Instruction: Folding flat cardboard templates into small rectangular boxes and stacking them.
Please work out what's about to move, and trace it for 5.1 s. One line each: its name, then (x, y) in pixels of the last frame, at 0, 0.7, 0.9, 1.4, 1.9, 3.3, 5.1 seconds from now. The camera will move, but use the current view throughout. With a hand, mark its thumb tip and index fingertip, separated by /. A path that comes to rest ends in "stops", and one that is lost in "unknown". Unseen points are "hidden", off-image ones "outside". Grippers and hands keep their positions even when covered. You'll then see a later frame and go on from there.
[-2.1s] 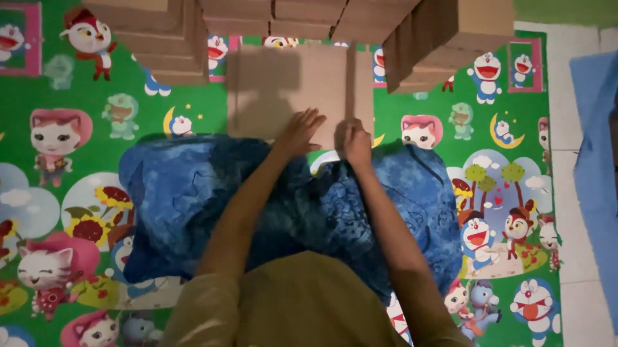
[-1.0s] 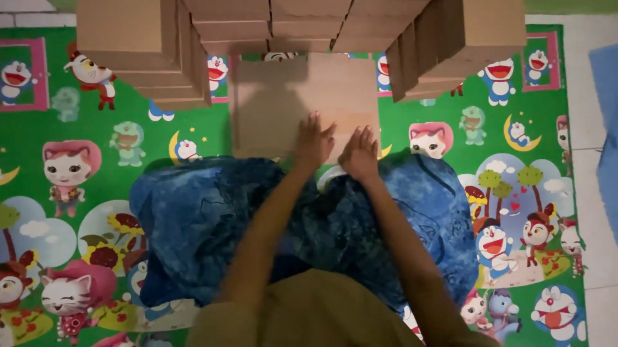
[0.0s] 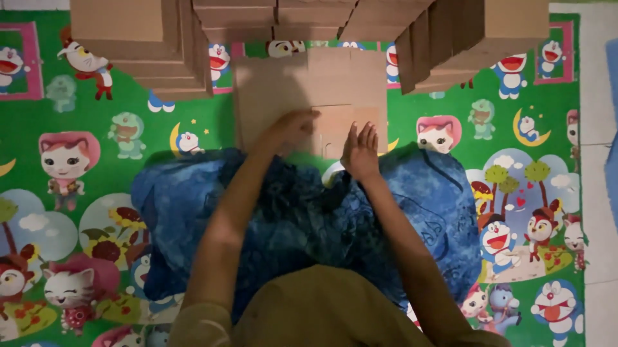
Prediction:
brown cardboard box template: (311, 104) (312, 105) (313, 100) (310, 101) (317, 106) (311, 111) (320, 117)
left hand: (312, 136)/(316, 124) (318, 129)/(324, 121) (308, 127)/(317, 122) (300, 130)/(316, 118) (278, 150)/(284, 123) (273, 153)/(271, 128) (248, 161)/(244, 145)
right hand: (343, 160)/(355, 123) (335, 158)/(332, 124) (343, 150)/(345, 122) (316, 156)/(317, 129) (318, 141)/(319, 129) (281, 162)/(281, 137) (319, 153)/(320, 133)

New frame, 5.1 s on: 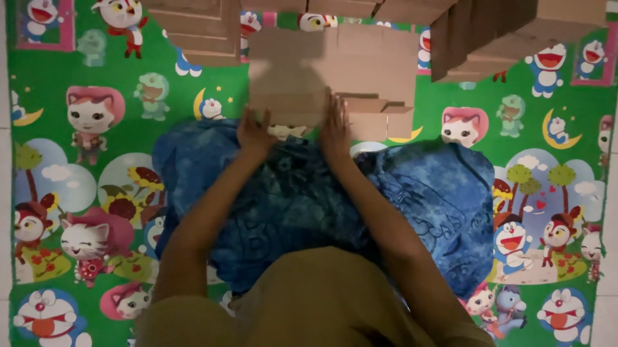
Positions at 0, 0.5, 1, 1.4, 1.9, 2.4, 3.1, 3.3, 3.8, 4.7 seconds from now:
brown cardboard box template: (332, 83) (328, 81) (324, 79) (329, 76) (332, 76) (333, 77) (327, 77) (328, 77) stops
left hand: (257, 124)/(254, 106) (281, 138)/(265, 107) (283, 148)/(271, 111) (282, 142)/(276, 110) (286, 137)/(278, 109) (311, 135)/(321, 107) (344, 138)/(328, 101) (344, 137)/(330, 101) (338, 128)/(335, 112) (365, 101)/(366, 96)
right hand: (328, 118)/(330, 98) (299, 127)/(305, 103) (281, 123)/(281, 105) (287, 121)/(282, 104) (318, 137)/(314, 117) (348, 128)/(351, 105) (378, 122)/(381, 115) (372, 123)/(383, 101) (371, 128)/(384, 111) (384, 117)/(380, 106)

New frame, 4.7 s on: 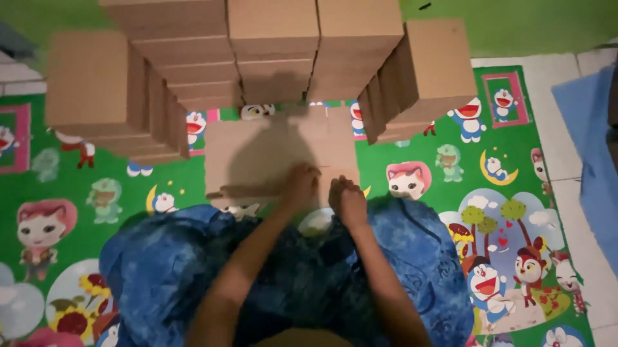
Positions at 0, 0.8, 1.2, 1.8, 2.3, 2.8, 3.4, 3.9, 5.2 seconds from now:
brown cardboard box template: (283, 159) (297, 167) (294, 157) (298, 159) (297, 155) (295, 155) (299, 153) (299, 156) (296, 160)
left hand: (319, 179)/(320, 174) (320, 141)/(329, 120) (325, 149)/(329, 140) (327, 159)/(328, 156) (340, 151)/(311, 146) (334, 157)/(317, 144) (339, 151)/(317, 142) (322, 166)/(326, 149) (289, 176)/(286, 151)
right hand: (340, 191)/(335, 181) (345, 149)/(328, 123) (353, 151)/(349, 138) (355, 158)/(360, 137) (358, 152)/(355, 133) (354, 153)/(363, 131) (340, 149)/(342, 132) (342, 148)/(341, 136) (326, 147)/(330, 139)

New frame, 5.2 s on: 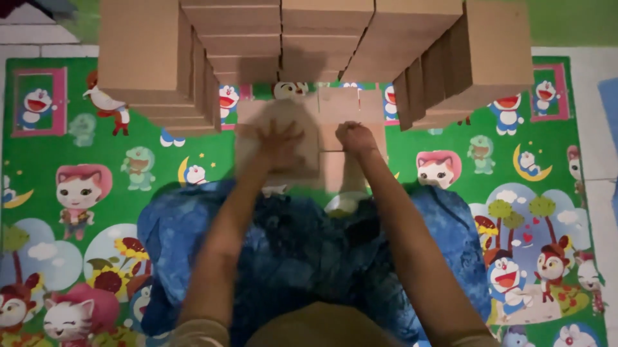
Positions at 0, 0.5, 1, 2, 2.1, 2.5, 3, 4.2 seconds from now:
brown cardboard box template: (311, 147) (316, 142) (320, 138) (325, 143) (324, 143) (328, 142) (327, 150) (311, 152)
left hand: (304, 162)/(302, 137) (335, 154)/(323, 122) (295, 160)/(295, 133) (261, 98)/(262, 98) (265, 115)/(267, 100) (285, 155)/(272, 124) (274, 147)/(271, 132) (338, 152)/(337, 129)
right hand: (342, 135)/(346, 128) (331, 145)/(334, 129) (325, 142)/(328, 123) (311, 167)/(304, 123) (311, 163)/(303, 122) (312, 142)/(311, 129) (277, 153)/(274, 130) (346, 152)/(342, 151)

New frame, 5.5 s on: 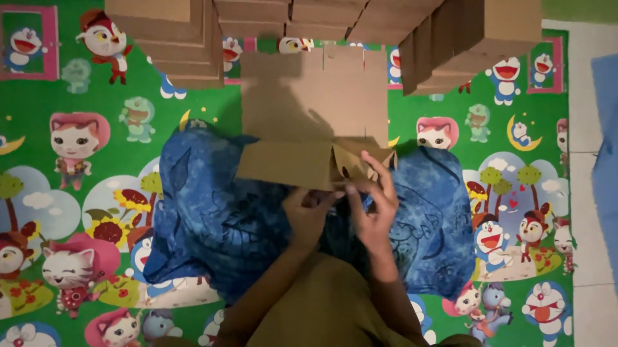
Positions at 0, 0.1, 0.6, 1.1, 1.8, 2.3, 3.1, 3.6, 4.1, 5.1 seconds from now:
brown cardboard box template: (317, 164) (316, 162) (315, 140) (438, 78) (303, 95) (304, 94) (306, 91) (306, 93) (303, 93) (308, 95)
left hand: (340, 192)/(332, 189) (338, 192)/(328, 184) (357, 187)/(337, 170) (376, 154)/(382, 160) (346, 157)/(339, 142) (328, 146)/(322, 147) (330, 145)/(325, 140) (335, 143)/(331, 138) (334, 138)/(330, 133) (352, 244)/(353, 236)
right hand: (348, 183)/(346, 186) (346, 183)/(346, 184) (347, 191)/(343, 159) (416, 177)/(423, 164) (353, 131)/(358, 127) (335, 149)/(343, 151) (334, 145)/(335, 145) (337, 144)/(337, 142) (337, 141)/(339, 140) (357, 172)/(365, 174)

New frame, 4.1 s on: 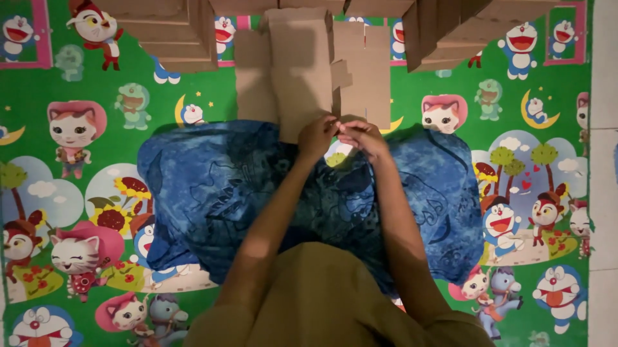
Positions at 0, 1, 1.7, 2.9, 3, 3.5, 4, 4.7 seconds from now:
brown cardboard box template: (306, 77) (311, 79) (313, 79) (305, 102) (305, 102) (303, 99) (306, 101) (306, 96)
left hand: (339, 124)/(335, 119) (356, 234)/(358, 226) (337, 95)/(334, 93) (337, 115)/(332, 108) (336, 116)/(331, 109) (339, 117)/(330, 103) (340, 115)/(334, 104) (331, 107)/(331, 112)
right hand: (342, 127)/(344, 126) (363, 161)/(371, 163) (336, 134)/(342, 134) (336, 110)/(338, 109) (338, 112)/(339, 111) (347, 113)/(347, 109) (348, 115)/(348, 109) (340, 114)/(345, 108)

